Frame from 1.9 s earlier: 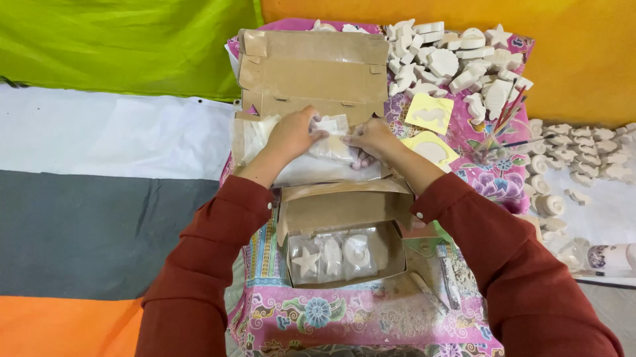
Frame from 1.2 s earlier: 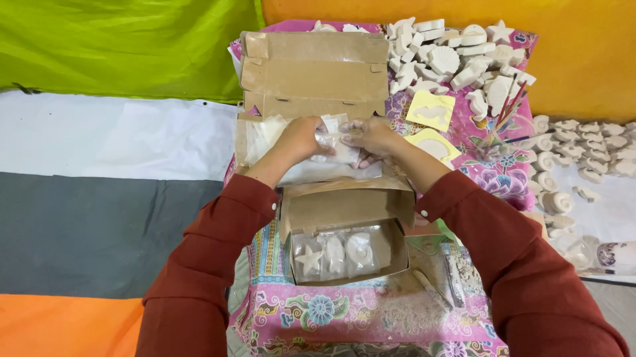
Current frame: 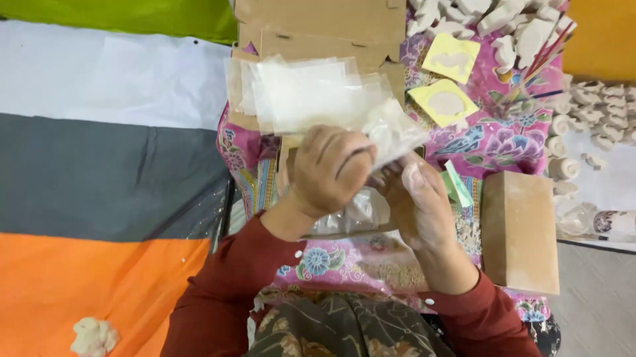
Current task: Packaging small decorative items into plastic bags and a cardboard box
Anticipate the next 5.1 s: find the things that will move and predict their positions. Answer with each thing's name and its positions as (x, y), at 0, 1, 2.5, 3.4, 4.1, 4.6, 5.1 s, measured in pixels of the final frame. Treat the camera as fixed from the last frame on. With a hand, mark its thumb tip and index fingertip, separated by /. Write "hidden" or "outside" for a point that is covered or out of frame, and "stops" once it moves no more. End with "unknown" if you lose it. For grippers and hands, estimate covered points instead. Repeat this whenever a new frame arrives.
plaster figure in a clear plastic bag: (392, 133) (380, 193) (391, 201) stops
thin blue paintbrush: (535, 97) hidden (551, 83) (364, 178) (344, 183) stops
small strip of paint pots: hidden hidden hidden hidden (526, 105) (525, 96) (549, 71)
left hand: (379, 151)/(367, 157) (369, 249)/(356, 219) (283, 204)/(278, 200) (270, 212)/(269, 210) (274, 205)/(271, 205) (266, 203)/(265, 202) (271, 202)/(269, 201)
right hand: (408, 171)/(375, 142) (393, 200)/(396, 185) (546, 87)/(554, 95) (329, 195)/(329, 194) (537, 93)/(534, 91) (542, 93)/(530, 81) (546, 79)/(549, 76)

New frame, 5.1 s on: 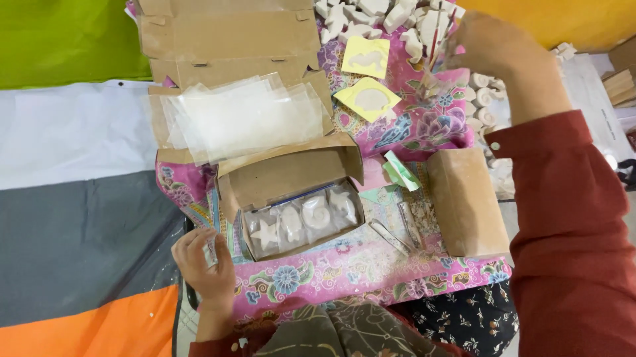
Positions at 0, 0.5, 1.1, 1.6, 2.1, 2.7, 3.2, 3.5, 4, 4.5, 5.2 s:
brown cardboard box of bagged figures: (294, 203) (294, 203) (295, 203) (307, 222) (301, 227) (299, 222) (300, 219) (293, 228) (446, 223) (491, 198) (486, 199)
small strip of paint pots: (442, 58) (308, 201) (301, 199) hidden hidden hidden hidden hidden hidden hidden hidden
left hand: (217, 233)/(214, 233) (212, 226)/(203, 223) (227, 199)/(209, 165) (237, 248)/(244, 221) (242, 258)/(252, 248) (264, 270)/(256, 253) (265, 245)/(247, 244) (240, 245)/(235, 239) (412, 188)/(392, 165) (472, 145)/(451, 140) (473, 150)/(446, 137)
right hand: (443, 65)/(446, 61) (310, 206)/(309, 199) (360, 162)/(350, 125) (363, 197)/(349, 184) (374, 226)/(359, 220) (362, 232)/(353, 227) (349, 210)/(358, 193) (345, 238)/(345, 220) (477, 284)/(466, 265) (500, 246)/(492, 251) (489, 251)/(480, 254)

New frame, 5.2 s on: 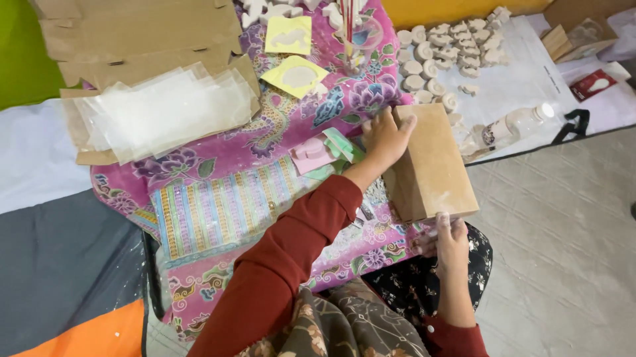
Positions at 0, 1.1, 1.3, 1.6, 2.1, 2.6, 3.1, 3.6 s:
brown cardboard box of bagged figures: (433, 162) (412, 141) stops
foldable brown cardboard box blank: (144, 48) (144, 48) (144, 48) (144, 48) (144, 39) (144, 40) (141, 40) (117, 11)
left hand: (413, 115)/(390, 108) (200, 148)/(177, 119) (188, 146)/(174, 119) (188, 147)/(170, 117) (185, 145)/(170, 118) (174, 141)/(168, 118) (182, 145)/(170, 118) (186, 141)/(167, 120)
right hand: (444, 212)/(438, 218) (179, 4)/outside outside outside outside outside outside outside

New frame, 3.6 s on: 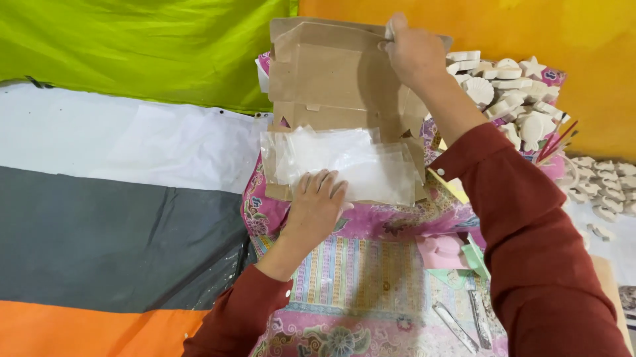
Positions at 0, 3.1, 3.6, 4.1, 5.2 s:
foldable brown cardboard box blank: (346, 91) hidden (397, 295) (372, 298) (361, 282)
left hand: (347, 205)/(343, 183) (209, 83)/(249, 49) (302, 327)/(298, 329) (296, 317)/(283, 290) (434, 340)/(416, 325)

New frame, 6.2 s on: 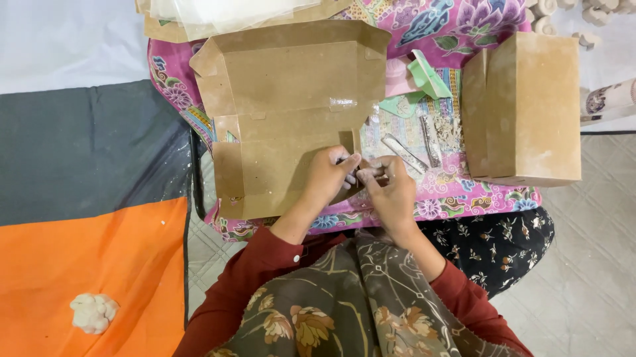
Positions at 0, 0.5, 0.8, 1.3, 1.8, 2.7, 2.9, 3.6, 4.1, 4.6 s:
foldable brown cardboard box blank: (290, 121) (282, 117) (285, 110) (297, 110) (291, 111) (299, 114) (296, 113) (299, 119) (299, 121) (294, 118)
left hand: (357, 156)/(354, 167) (255, 186)/(237, 179) (225, 202)/(197, 201) (219, 207)/(211, 201) (229, 190)/(225, 187) (260, 176)/(243, 170) (368, 193)/(360, 164) (369, 181)/(357, 160) (366, 185)/(358, 169) (339, 176)/(336, 161)
right hand: (359, 173)/(373, 166) (316, 170)/(325, 161) (195, 175)/(191, 168) (243, 162)/(243, 155) (247, 166)/(246, 145) (389, 111)/(392, 107) (376, 113)/(380, 107) (363, 139)/(371, 138) (359, 144)/(366, 144) (364, 153)/(372, 146)

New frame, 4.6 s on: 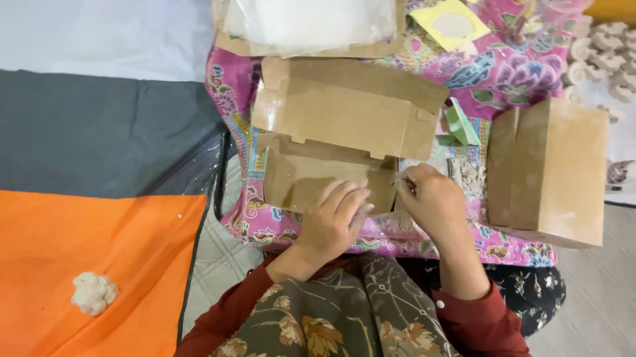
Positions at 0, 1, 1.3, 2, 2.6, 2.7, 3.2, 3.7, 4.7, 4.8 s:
foldable brown cardboard box blank: (338, 144) (349, 137) (348, 138) (357, 148) (356, 148) (356, 148) (352, 152) (353, 148) (345, 137) (340, 141)
left hand: (374, 205)/(373, 191) (276, 195)/(280, 188) (274, 194)/(278, 186) (275, 193)/(276, 189) (273, 192)/(270, 188) (274, 192)/(272, 188) (280, 191)/(271, 190) (290, 137)/(264, 114) (382, 154)/(363, 141) (428, 174)/(393, 144)
right hand: (396, 187)/(404, 182) (283, 149)/(274, 154) (278, 163)/(283, 168) (276, 166)/(278, 167) (273, 167)/(279, 168) (275, 169)/(280, 171) (275, 180)/(262, 172) (463, 149)/(472, 146) (429, 139)/(440, 134) (421, 150)/(426, 146)

